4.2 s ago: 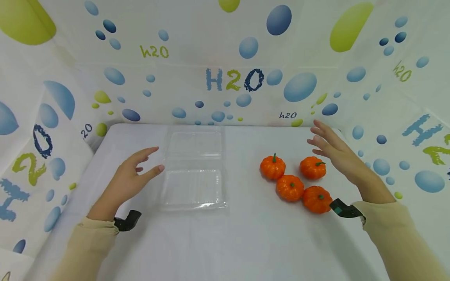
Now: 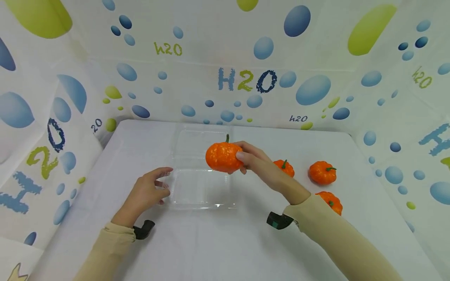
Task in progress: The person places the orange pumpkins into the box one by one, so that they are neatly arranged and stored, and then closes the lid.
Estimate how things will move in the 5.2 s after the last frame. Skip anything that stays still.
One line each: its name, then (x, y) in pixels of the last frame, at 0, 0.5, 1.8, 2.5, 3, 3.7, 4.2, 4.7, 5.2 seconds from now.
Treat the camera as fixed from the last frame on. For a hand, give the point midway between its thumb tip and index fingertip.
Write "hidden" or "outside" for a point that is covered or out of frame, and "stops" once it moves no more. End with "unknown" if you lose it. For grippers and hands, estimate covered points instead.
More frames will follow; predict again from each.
small orange pumpkin: (225, 158) (201, 145) (191, 176) (189, 174) stops
right hand: (227, 152) (203, 142) (190, 172) (187, 173) (187, 172) (214, 165) (269, 158) (320, 161) (333, 178)

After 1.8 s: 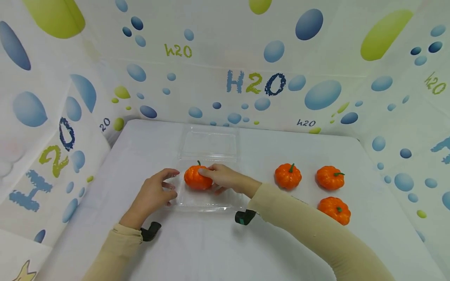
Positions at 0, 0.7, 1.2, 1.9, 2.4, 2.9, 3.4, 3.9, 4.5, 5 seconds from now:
right hand: (197, 173) (194, 175) (194, 173) (222, 167) (278, 162) (330, 166) (342, 183) (338, 198) (332, 205) (325, 209)

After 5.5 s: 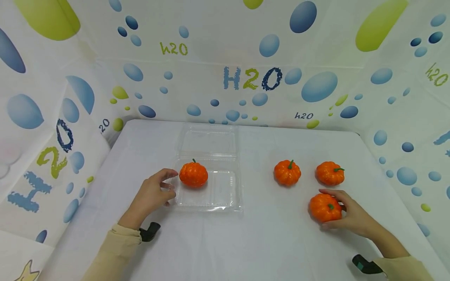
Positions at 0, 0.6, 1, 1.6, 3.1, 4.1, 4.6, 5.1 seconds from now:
small orange pumpkin: (326, 208) (306, 208) (285, 206) (253, 193) (226, 166) (222, 174) stops
right hand: (315, 205) (301, 208) (281, 204) (252, 190) (228, 161) (222, 169) (221, 168) (232, 167)

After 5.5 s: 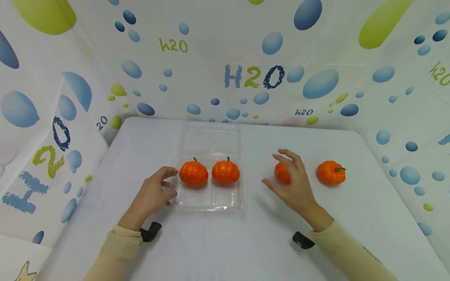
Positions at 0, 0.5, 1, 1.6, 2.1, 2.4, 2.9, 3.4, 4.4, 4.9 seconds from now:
small orange pumpkin: (285, 173) (285, 173) (285, 173) (285, 173) (288, 172) (287, 173) (279, 174) (267, 172) (246, 176) (222, 181)
right hand: (263, 169) (296, 157) (298, 157) (286, 169) (282, 172) (280, 173) (274, 172) (265, 174) (244, 177) (223, 181)

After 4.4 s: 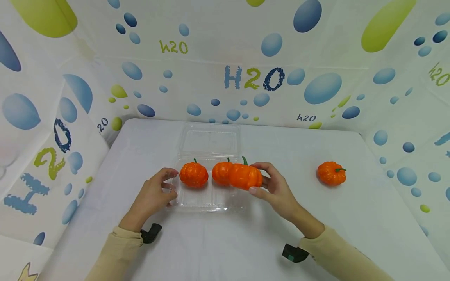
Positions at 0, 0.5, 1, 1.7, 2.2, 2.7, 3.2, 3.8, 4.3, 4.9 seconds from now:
small orange pumpkin: (245, 176) (222, 182) (206, 190) (199, 194) (197, 196) (196, 196) (194, 195) stops
right hand: (244, 177) (223, 182) (208, 189) (200, 192) (198, 195) (197, 192) (197, 193) (197, 194) (214, 191) (274, 170)

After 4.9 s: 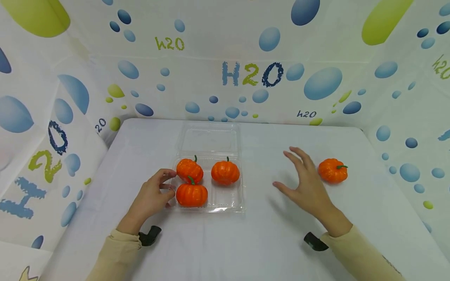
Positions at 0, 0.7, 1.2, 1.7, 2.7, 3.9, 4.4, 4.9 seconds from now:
small orange pumpkin: (333, 171) (333, 171) (333, 171) (333, 171) (299, 175) (247, 194) (236, 191) (232, 193)
right hand: (273, 169) (323, 148) (329, 163) (328, 170) (298, 172) (250, 192) (240, 187) (232, 192)

